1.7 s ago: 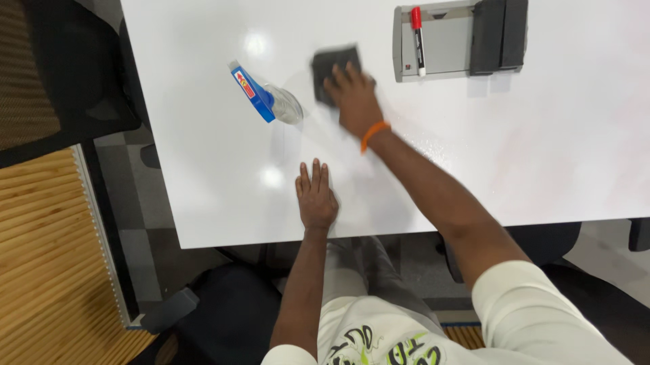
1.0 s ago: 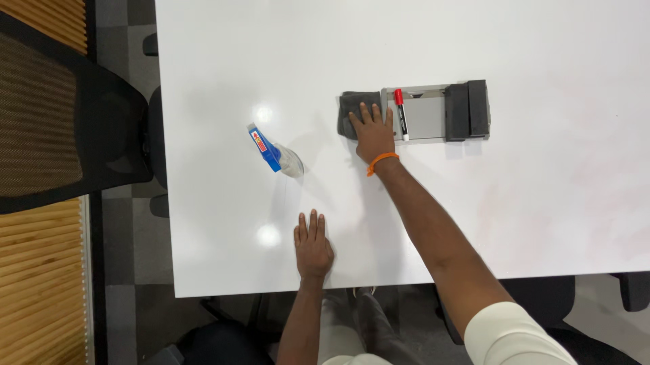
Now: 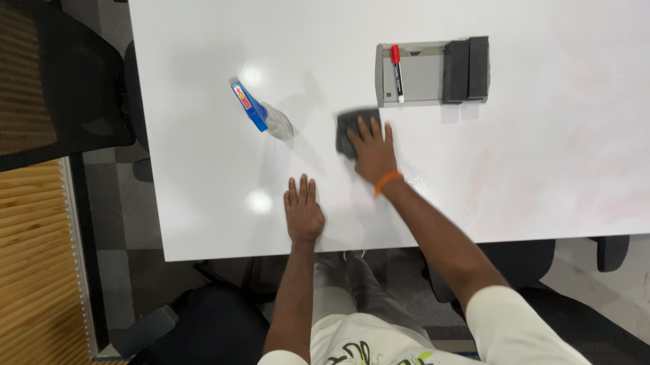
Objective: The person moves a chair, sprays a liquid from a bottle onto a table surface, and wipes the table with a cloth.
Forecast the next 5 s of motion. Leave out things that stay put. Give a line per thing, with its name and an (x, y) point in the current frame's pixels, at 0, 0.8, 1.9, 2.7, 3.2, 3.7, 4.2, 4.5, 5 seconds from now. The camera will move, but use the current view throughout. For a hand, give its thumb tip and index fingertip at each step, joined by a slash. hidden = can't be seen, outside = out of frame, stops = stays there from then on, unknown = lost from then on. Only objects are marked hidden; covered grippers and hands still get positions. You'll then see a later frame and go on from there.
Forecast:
dark grey cloth: (359, 133) (364, 258) (341, 105) (349, 226) (378, 211) (356, 122) (369, 128) (376, 162) (368, 182)
right hand: (361, 160)/(350, 132) (356, 284)/(357, 250) (323, 120)/(329, 88) (336, 249)/(339, 222) (358, 227)/(369, 198) (333, 138)/(352, 107) (345, 143)/(370, 115) (350, 174)/(380, 150) (369, 182)/(364, 154)

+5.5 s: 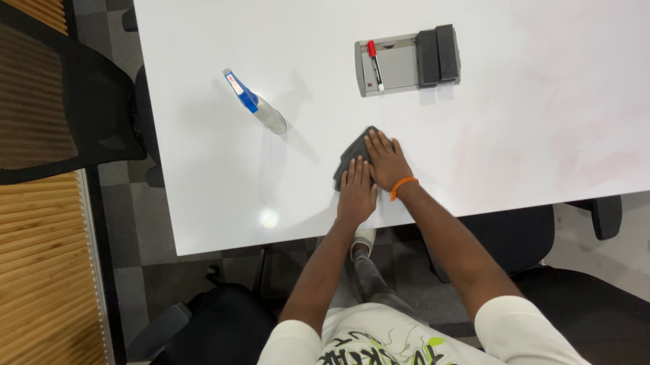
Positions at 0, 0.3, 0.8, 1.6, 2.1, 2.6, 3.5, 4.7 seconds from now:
dark grey cloth: (359, 159) (371, 185) (371, 222) (333, 192) (331, 140) (334, 127) (378, 128) (388, 221)
left hand: (375, 187)/(366, 163) (375, 214)/(375, 189) (365, 253)/(374, 230) (330, 220)/(336, 200) (329, 166)/(336, 149) (331, 157)/(335, 133) (370, 156)/(383, 134) (379, 244)/(391, 228)
right hand: (368, 164)/(368, 137) (378, 197)/(389, 169) (375, 250)/(391, 220) (332, 216)/(335, 185) (330, 162)/(332, 132) (334, 145)/(334, 116) (380, 154)/(386, 123) (392, 251)/(395, 217)

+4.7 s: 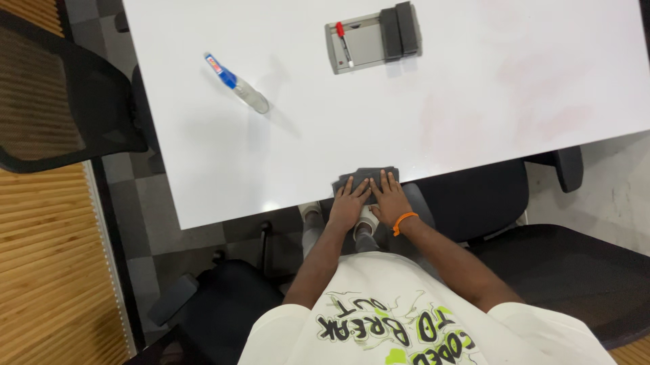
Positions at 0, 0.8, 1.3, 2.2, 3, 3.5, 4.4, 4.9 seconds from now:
dark grey cloth: (366, 182) (254, 185) (232, 196) (291, 203) (283, 198) (278, 194) (292, 197) (324, 178)
black mesh-back office chair: (503, 235) (503, 235) (503, 235) (504, 241) (502, 249) (490, 269) (460, 330) (463, 328)
left hand: (359, 204)/(369, 189) (254, 210)/(259, 190) (222, 218)/(228, 197) (275, 220)/(273, 205) (262, 210)/(264, 196) (257, 204)/(261, 190) (270, 204)/(275, 190) (301, 185)/(308, 173)
right hand: (370, 208)/(371, 178) (268, 209)/(258, 181) (348, 193)/(346, 184) (621, 337)/outside (572, 344)/(574, 353) outside outside (478, 363)/outside

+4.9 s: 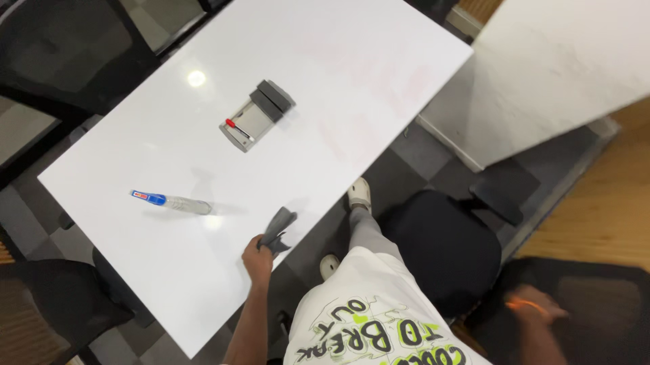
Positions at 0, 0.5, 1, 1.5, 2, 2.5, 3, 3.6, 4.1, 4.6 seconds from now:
dark grey cloth: (277, 230) (360, 139) (357, 111) (354, 110) (390, 96) (392, 79) (342, 63) (327, 118) (322, 129) (313, 124)
black mesh-back office chair: (487, 279) hidden hidden hidden hidden hidden (403, 290) stops
left hand: (262, 247)/(262, 235) (349, 153)/(352, 138) (365, 122)/(356, 117) (358, 122)/(353, 118) (371, 134)/(368, 132) (344, 162)/(345, 165) (341, 193)/(340, 197) (329, 130)/(308, 140) (331, 143)/(315, 134) (319, 151)/(306, 152)
right hand: (507, 293)/(529, 295) (381, 129)/(371, 136) (357, 100)/(352, 99) (354, 101)/(349, 106) (392, 85)/(391, 84) (390, 69)/(389, 67) (342, 62)/(338, 61) (320, 110)/(314, 115) (339, 133)/(307, 113) (322, 125)/(310, 118)

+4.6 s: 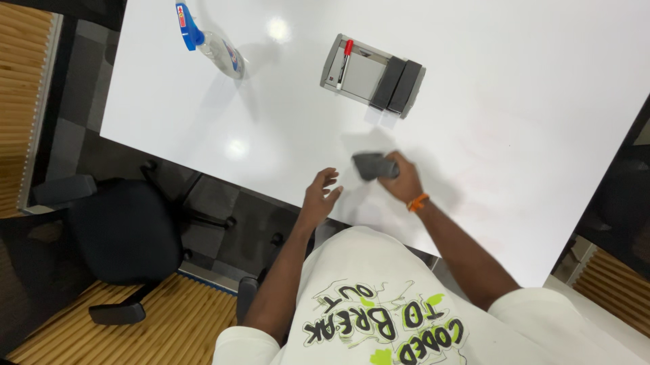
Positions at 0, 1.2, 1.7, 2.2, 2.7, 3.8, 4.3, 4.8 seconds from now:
dark grey cloth: (374, 166) (350, 155) (326, 214) (332, 169) (375, 132) (343, 214) (302, 187) (356, 134)
left hand: (342, 190)/(336, 173) (312, 226)/(313, 221) (313, 224)/(318, 214) (318, 222)/(313, 209) (318, 223)/(313, 210) (317, 227)/(313, 212) (293, 238)/(281, 224) (290, 238)/(279, 221)
right hand: (376, 178)/(381, 160) (354, 174)/(345, 153) (334, 231)/(319, 214) (334, 194)/(324, 166) (372, 149)/(374, 122) (345, 228)/(333, 212) (313, 204)/(295, 189) (358, 152)/(351, 129)

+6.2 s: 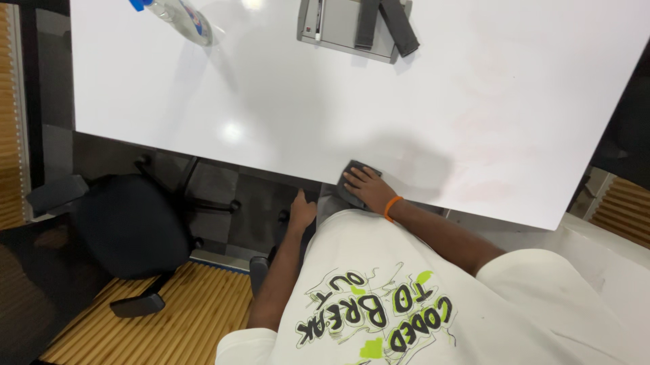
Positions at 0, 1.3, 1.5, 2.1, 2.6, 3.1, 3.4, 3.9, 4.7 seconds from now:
dark grey cloth: (357, 182) (389, 85) (397, 94) (388, 184) (413, 202) (487, 214) (515, 225) (537, 230) (525, 256)
left hand: (311, 204)/(299, 189) (296, 210)/(287, 195) (299, 211)/(292, 196) (335, 210)/(341, 198) (356, 209)/(364, 204) (374, 209)/(379, 205) (384, 210)/(391, 205) (411, 213)/(411, 214) outside
right hand: (359, 194)/(344, 184) (394, 101)/(388, 77) (398, 116)/(396, 86) (394, 201)/(387, 178) (414, 210)/(406, 199) (485, 229)/(479, 214) (514, 250)/(512, 224) (532, 247)/(537, 230) (535, 259)/(533, 250)

